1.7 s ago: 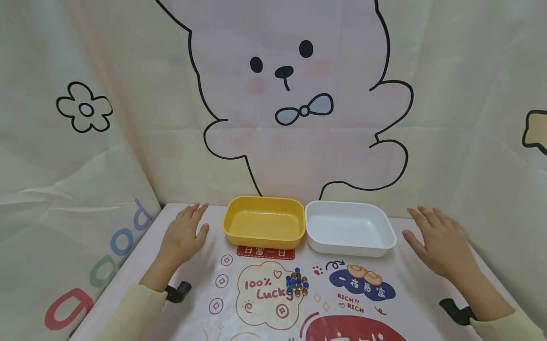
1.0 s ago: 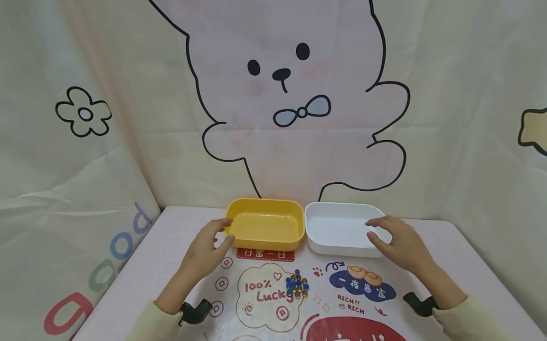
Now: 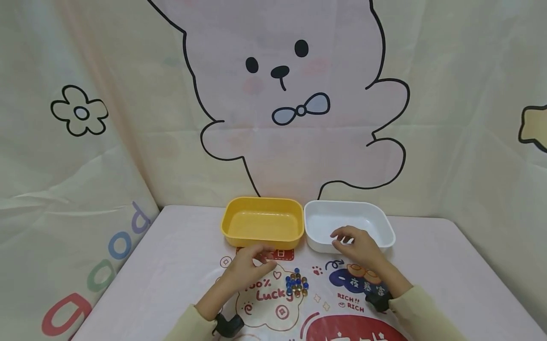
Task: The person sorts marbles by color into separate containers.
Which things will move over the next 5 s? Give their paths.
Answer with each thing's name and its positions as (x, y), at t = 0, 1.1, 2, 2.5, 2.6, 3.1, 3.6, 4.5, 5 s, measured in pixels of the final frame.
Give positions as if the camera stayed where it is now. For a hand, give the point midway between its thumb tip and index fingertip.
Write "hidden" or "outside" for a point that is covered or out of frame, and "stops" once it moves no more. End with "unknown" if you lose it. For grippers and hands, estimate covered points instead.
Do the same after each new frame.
blue glass marble: (288, 278) (288, 278) (289, 278) (288, 278) (288, 278) (289, 277) (288, 276) (272, 237) (269, 219)
left hand: (280, 258) (292, 274) (293, 281) (292, 281) (292, 282) (292, 282) (292, 278) (275, 240) (271, 223)

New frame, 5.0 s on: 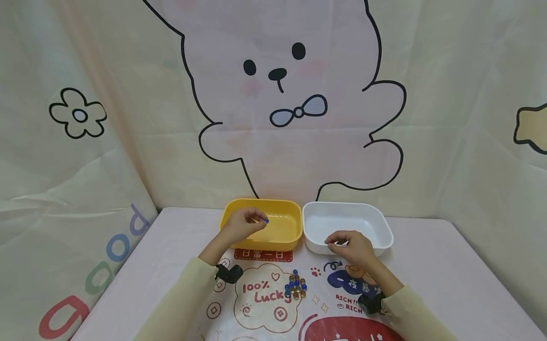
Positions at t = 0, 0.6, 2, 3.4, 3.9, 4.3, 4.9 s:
left hand: (269, 224) (265, 219) (268, 229) (267, 223) (265, 224) (266, 231) (283, 256)

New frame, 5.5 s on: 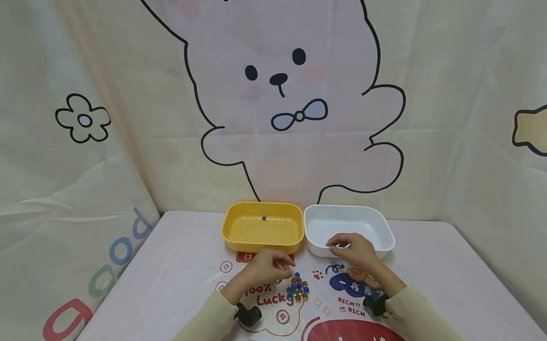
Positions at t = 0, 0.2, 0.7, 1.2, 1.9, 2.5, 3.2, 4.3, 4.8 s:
blue glass marble: (297, 275) (297, 275) (297, 275) (298, 274) (299, 274) (297, 268) (291, 246) (276, 226) (271, 222)
left hand: (298, 272) (301, 272) (303, 274) (303, 276) (303, 277) (303, 271) (295, 249) (280, 228) (275, 223)

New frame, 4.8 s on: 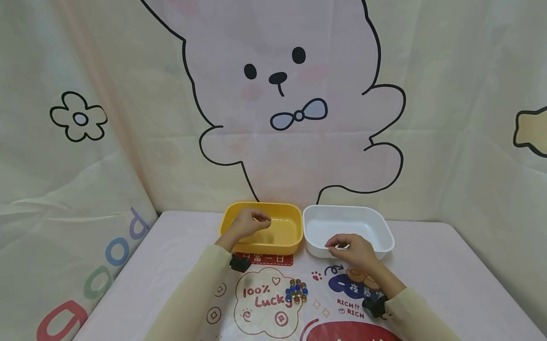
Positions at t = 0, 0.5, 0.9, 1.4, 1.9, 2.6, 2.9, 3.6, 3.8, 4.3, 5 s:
blue glass marble: (270, 223) (266, 224) (266, 224) hidden hidden hidden hidden hidden hidden hidden (256, 218)
left hand: (274, 224) (270, 225) (270, 225) (268, 226) (269, 229) (269, 231) (270, 225) (267, 221) (266, 222) (270, 231) (280, 263)

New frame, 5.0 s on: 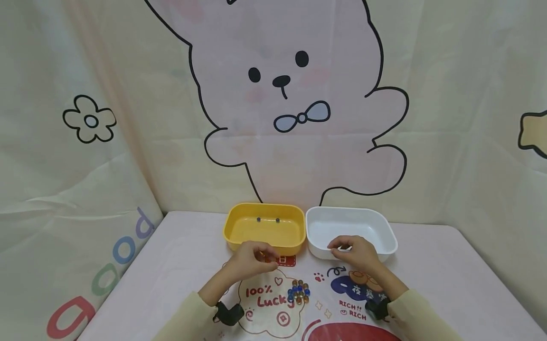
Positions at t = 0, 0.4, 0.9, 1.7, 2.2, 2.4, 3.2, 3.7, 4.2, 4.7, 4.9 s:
blue glass marble: (290, 292) (290, 292) (290, 292) (290, 291) (290, 290) (290, 290) (289, 289) (287, 281) (285, 269) (284, 257) (283, 252)
left hand: (282, 263) (288, 285) (292, 291) (294, 294) (293, 295) (293, 295) (292, 294) (290, 284) (288, 272) (287, 260) (286, 255)

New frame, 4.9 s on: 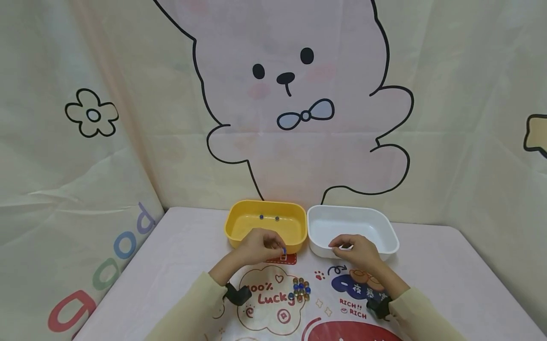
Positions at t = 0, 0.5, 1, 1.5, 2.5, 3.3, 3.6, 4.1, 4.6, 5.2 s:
blue glass marble: (285, 250) (280, 237) (276, 228) (269, 224) (268, 225) hidden hidden hidden hidden hidden
left hand: (288, 253) (283, 240) (279, 231) (273, 226) (272, 226) (272, 230) (272, 230) (272, 221) (272, 217) (274, 225)

